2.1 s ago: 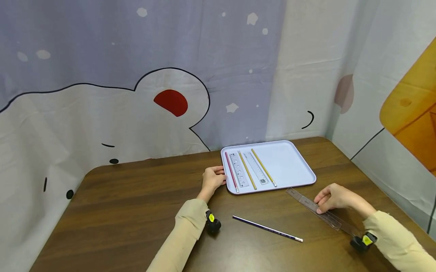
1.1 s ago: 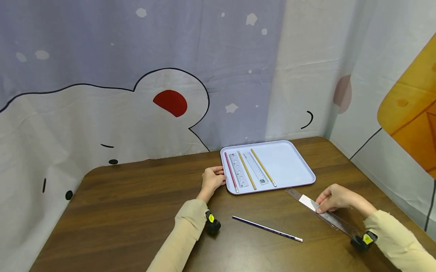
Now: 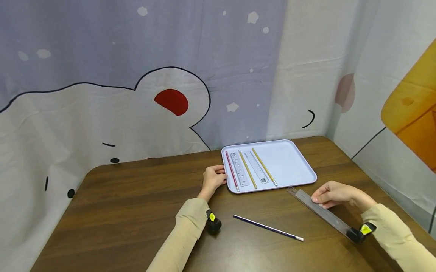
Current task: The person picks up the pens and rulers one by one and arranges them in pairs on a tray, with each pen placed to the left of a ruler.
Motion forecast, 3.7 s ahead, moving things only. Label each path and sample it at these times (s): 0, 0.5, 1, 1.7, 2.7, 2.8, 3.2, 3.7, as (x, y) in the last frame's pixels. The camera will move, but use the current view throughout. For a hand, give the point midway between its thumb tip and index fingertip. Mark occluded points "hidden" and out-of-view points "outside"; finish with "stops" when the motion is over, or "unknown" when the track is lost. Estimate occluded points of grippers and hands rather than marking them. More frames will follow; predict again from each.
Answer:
clear plastic ruler: (324, 212) (321, 209) (316, 205) (308, 196) (295, 183) (295, 182) (292, 179) hidden
right hand: (308, 201) (305, 196) (301, 191) (294, 182) (284, 172) (284, 171) (282, 167) unknown

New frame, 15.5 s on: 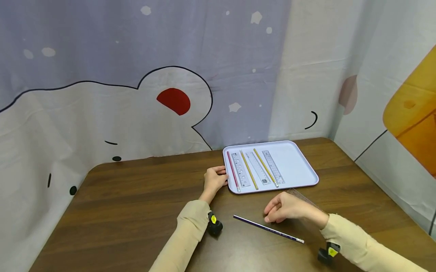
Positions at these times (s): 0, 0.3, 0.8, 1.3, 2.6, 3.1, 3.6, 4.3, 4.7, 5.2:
dark blue pencil: (268, 229) (268, 229) (268, 229) (269, 229) (269, 229) (269, 228) (270, 228) (270, 222) (269, 218) (271, 214)
right hand: (262, 216) (261, 220) (258, 223) (258, 226) (259, 227) (260, 225) (260, 224) (260, 217) (260, 213) (262, 210)

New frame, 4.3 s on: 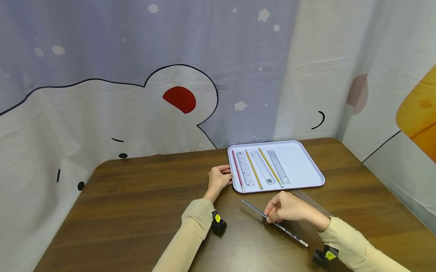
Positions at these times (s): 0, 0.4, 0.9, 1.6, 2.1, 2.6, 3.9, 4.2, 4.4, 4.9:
dark blue pencil: (274, 223) (273, 218) (275, 215) (276, 211) (278, 206) (280, 200) (285, 187) (285, 185) (286, 184) (287, 180)
right hand: (264, 217) (264, 213) (266, 210) (266, 206) (268, 200) (269, 195) (275, 182) (276, 180) (277, 178) (277, 175)

